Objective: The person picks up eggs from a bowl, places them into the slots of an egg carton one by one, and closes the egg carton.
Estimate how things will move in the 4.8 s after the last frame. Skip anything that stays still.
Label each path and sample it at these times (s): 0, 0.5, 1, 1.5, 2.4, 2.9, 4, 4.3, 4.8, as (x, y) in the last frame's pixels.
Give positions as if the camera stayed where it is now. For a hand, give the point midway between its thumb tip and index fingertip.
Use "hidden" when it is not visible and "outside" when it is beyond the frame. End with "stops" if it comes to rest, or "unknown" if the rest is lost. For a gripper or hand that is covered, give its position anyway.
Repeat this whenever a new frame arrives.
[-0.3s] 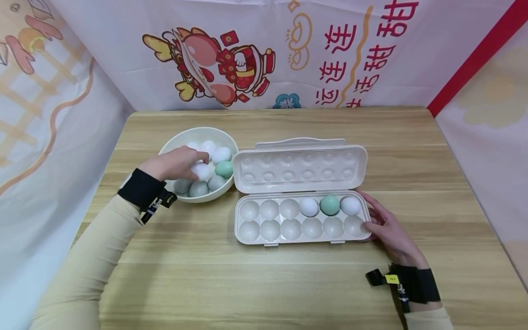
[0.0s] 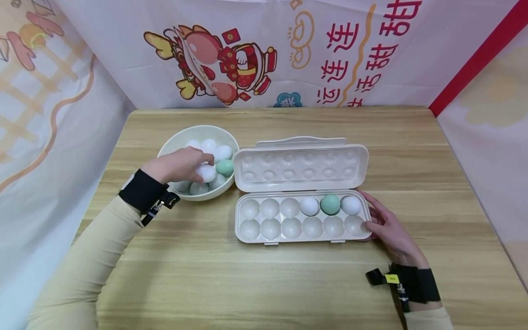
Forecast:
white egg: (207, 172) (214, 179) (229, 188) (262, 198) (291, 209) hidden hidden (290, 207) (290, 207)
left hand: (205, 176) (212, 181) (225, 190) (257, 200) (285, 204) (291, 203) (292, 202) (290, 197) (272, 190)

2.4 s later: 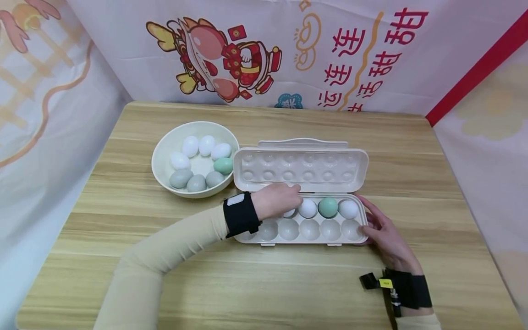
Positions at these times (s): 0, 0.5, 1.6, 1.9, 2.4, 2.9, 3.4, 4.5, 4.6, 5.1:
left hand: (283, 205) (290, 205) (290, 204) (289, 199) (271, 190) (249, 182) (233, 172) (223, 160) (223, 159) (226, 166)

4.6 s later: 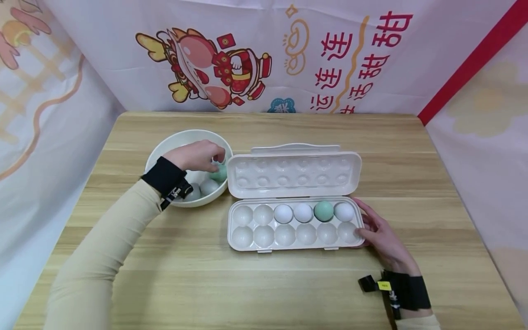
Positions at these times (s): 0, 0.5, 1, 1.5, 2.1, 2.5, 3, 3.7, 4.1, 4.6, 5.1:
green egg: (219, 171) (221, 171) (223, 172) (221, 171) (215, 169) (213, 169) (211, 173) (213, 179) (215, 181) (219, 184) (226, 187)
left hand: (216, 166) (220, 173) (219, 173) (219, 176) (211, 172) (211, 173) (208, 176) (211, 181) (214, 184) (218, 187) (224, 190)

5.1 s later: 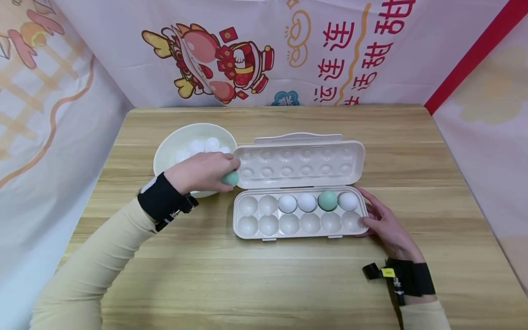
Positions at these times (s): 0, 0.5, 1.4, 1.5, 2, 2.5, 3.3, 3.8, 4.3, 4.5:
green egg: (230, 178) (242, 182) (260, 194) (262, 195) (268, 201) (267, 207) stops
left hand: (229, 181) (240, 186) (257, 197) (259, 198) (265, 204) (263, 205) (261, 204) (254, 199) (228, 181) (218, 172)

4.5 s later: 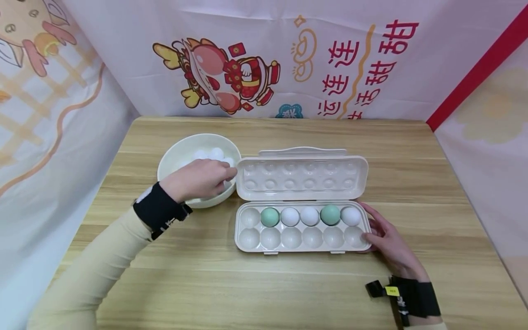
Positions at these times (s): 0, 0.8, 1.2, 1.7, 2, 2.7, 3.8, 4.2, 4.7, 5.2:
gray egg: (222, 182) (222, 182) (223, 184) (225, 183) (223, 180) (223, 179) (233, 197) (239, 206) (247, 218) (250, 223)
left hand: (223, 182) (222, 178) (221, 182) (222, 182) (218, 180) (221, 179) (233, 196) (240, 209) (245, 219) (248, 223)

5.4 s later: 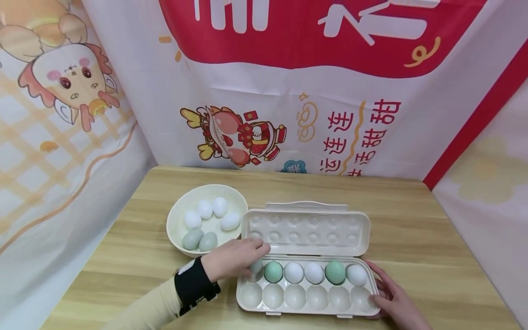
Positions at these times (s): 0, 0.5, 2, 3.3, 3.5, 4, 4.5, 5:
left hand: (252, 266) (251, 267) (255, 267) (233, 228) (230, 223) (229, 219) (228, 224) (226, 222)

